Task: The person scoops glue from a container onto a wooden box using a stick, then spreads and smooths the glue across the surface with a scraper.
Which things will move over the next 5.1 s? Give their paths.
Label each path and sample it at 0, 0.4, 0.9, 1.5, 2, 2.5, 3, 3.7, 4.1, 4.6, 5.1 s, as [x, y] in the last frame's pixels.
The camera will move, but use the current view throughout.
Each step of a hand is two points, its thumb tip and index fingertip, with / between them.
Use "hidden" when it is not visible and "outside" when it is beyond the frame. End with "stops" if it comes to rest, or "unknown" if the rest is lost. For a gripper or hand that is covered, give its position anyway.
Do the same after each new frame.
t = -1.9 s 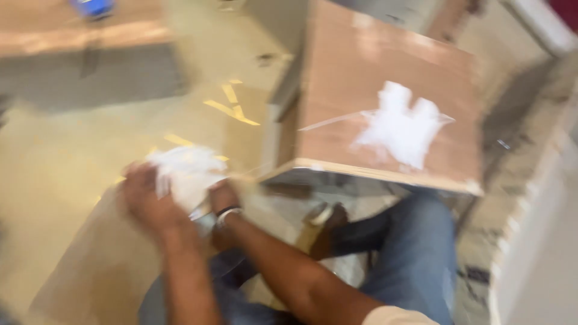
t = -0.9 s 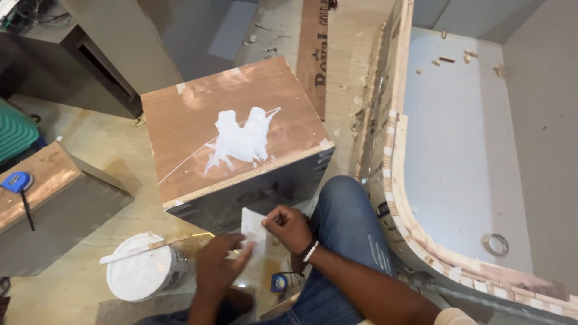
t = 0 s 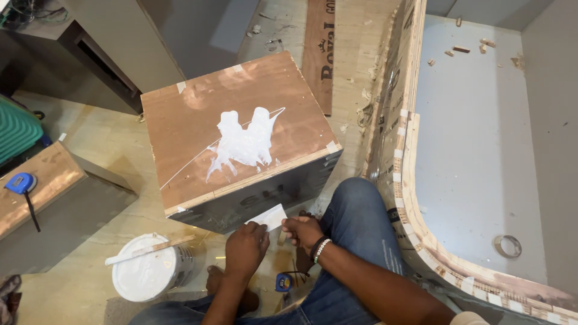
white flat scraper card: [269, 218] [276, 213] [269, 227] [275, 243] [269, 231] [274, 222] [283, 217] [265, 221] [275, 214] stops
left hand: [268, 235]/[266, 229] [268, 227]/[268, 223] [261, 227]/[260, 226] [267, 236]/[270, 232] [246, 217]/[240, 208] [164, 212]/[164, 210] [178, 217]/[176, 211] [185, 180]/[188, 176] [148, 192]/[151, 186] [162, 187]/[164, 181] [165, 189]/[167, 183]
right hand: [284, 221]/[285, 225] [288, 216]/[288, 222] [272, 231]/[279, 233] [278, 242]/[279, 241] [280, 233]/[279, 233] [285, 226]/[272, 214] [293, 214]/[281, 214] [274, 221]/[262, 216] [283, 214]/[270, 207] stops

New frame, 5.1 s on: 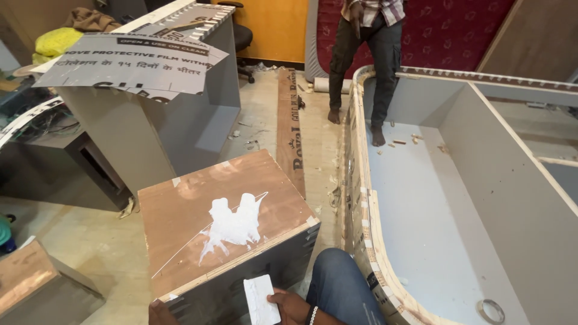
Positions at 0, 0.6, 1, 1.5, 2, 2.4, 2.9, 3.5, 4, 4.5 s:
white flat scraper card: [261, 300] [271, 248] [269, 203] [203, 213] [209, 205] [207, 206] [195, 239] [177, 271] [176, 307] outside
left hand: [149, 285]/[151, 280] [161, 300]/[160, 292] [167, 310]/[177, 305] [150, 311]/[176, 300] [143, 318]/[174, 304] [142, 320]/[172, 307] [142, 320]/[172, 307] outside/[169, 311] outside/[159, 314] outside/[160, 312]
right hand: [269, 298]/[258, 293] [281, 249]/[274, 244] [280, 207]/[281, 205] [202, 215]/[210, 214] [217, 216]/[218, 208] [214, 218]/[214, 213] [207, 257]/[202, 242] [195, 267]/[192, 262] [197, 301]/[187, 293] [206, 312]/[189, 308]

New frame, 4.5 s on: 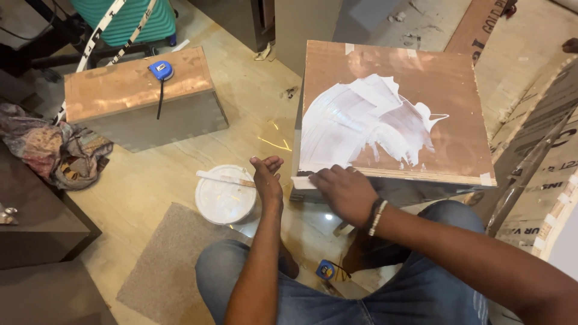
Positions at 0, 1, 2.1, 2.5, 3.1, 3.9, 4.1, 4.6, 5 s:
white flat scraper card: [304, 182] [366, 176] [410, 118] [420, 194] [448, 184] [481, 188] [463, 154] [403, 115] [414, 107]
left hand: [251, 159]/[277, 158] [258, 159]/[283, 161] [270, 154]/[294, 155] [252, 156]/[282, 152] [248, 150]/[274, 141] [247, 152]/[275, 141] [244, 154]/[274, 141] [249, 159]/[276, 148] [256, 157]/[284, 151]
right hand: [329, 184]/[316, 171] [387, 181]/[377, 164] [427, 134]/[418, 119] [444, 190]/[427, 180] [464, 179]/[451, 171] [501, 191]/[481, 180] [479, 152]/[467, 145] [418, 115]/[408, 110] [423, 105]/[426, 103]

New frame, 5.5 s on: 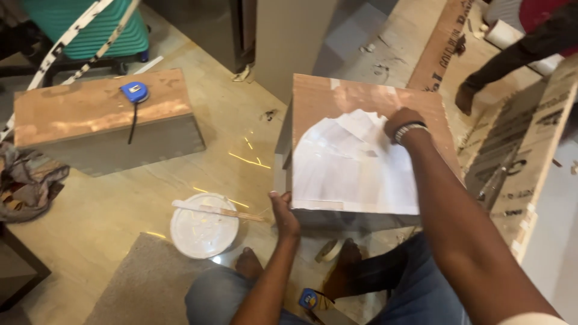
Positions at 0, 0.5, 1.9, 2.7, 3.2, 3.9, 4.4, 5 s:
white flat scraper card: [383, 125] [328, 80] hidden [293, 108] [390, 122] [392, 119] [396, 120] [366, 157]
left hand: [270, 195]/[299, 191] [275, 192]/[306, 190] [280, 193]/[296, 196] [261, 194]/[298, 193] [253, 194]/[285, 191] [257, 187]/[286, 184] [252, 191]/[278, 187] [265, 150]/[277, 159]
right hand: [391, 133]/[395, 130] [333, 94]/[338, 95] [306, 72]/[310, 74] [303, 124]/[304, 123] [397, 131]/[400, 129] [389, 134]/[393, 114] [405, 124]/[404, 128] [381, 156]/[382, 148]

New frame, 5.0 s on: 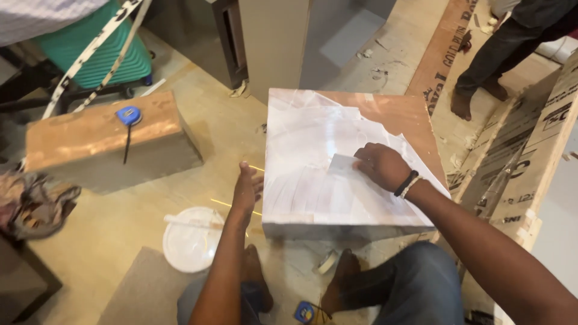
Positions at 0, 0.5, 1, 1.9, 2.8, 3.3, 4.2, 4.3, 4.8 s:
white flat scraper card: [343, 165] [358, 78] [335, 74] [351, 109] [372, 125] [428, 103] [404, 117] [435, 108] [432, 132]
left hand: [240, 165]/[257, 172] [227, 145]/[260, 156] [226, 144]/[258, 154] [225, 143]/[257, 153] [225, 143]/[256, 153] stops
right hand: [358, 163]/[359, 155] [362, 79]/[368, 76] [335, 78]/[340, 73] [359, 110]/[366, 103] [383, 120]/[390, 115] [429, 101]/[435, 100] [409, 111]/[418, 114] [434, 106]/[441, 110] [438, 132]/[447, 137]

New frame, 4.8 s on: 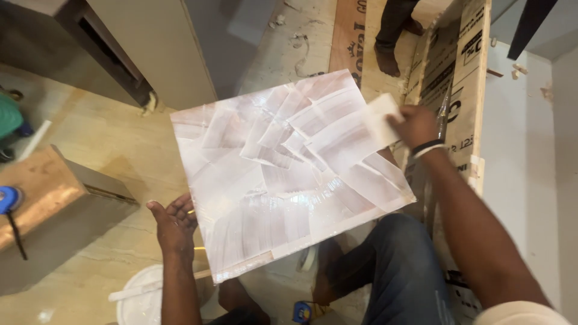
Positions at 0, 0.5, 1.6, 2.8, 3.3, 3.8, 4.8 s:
white flat scraper card: [381, 119] [392, 140] [445, 166] [365, 165] [330, 169] [316, 172] [269, 141]
left hand: [148, 204]/[191, 196] [146, 200]/[188, 192] [149, 246]/[184, 232] [177, 232]/[211, 222] [179, 212]/[221, 211] [168, 225]/[192, 227] [149, 240]/[180, 231]
right hand: [387, 119]/[397, 122] [395, 139]/[405, 142] [450, 166]/[461, 160] [376, 173]/[374, 165] [333, 170]/[338, 168] [322, 179]/[324, 175] [281, 150]/[282, 146]

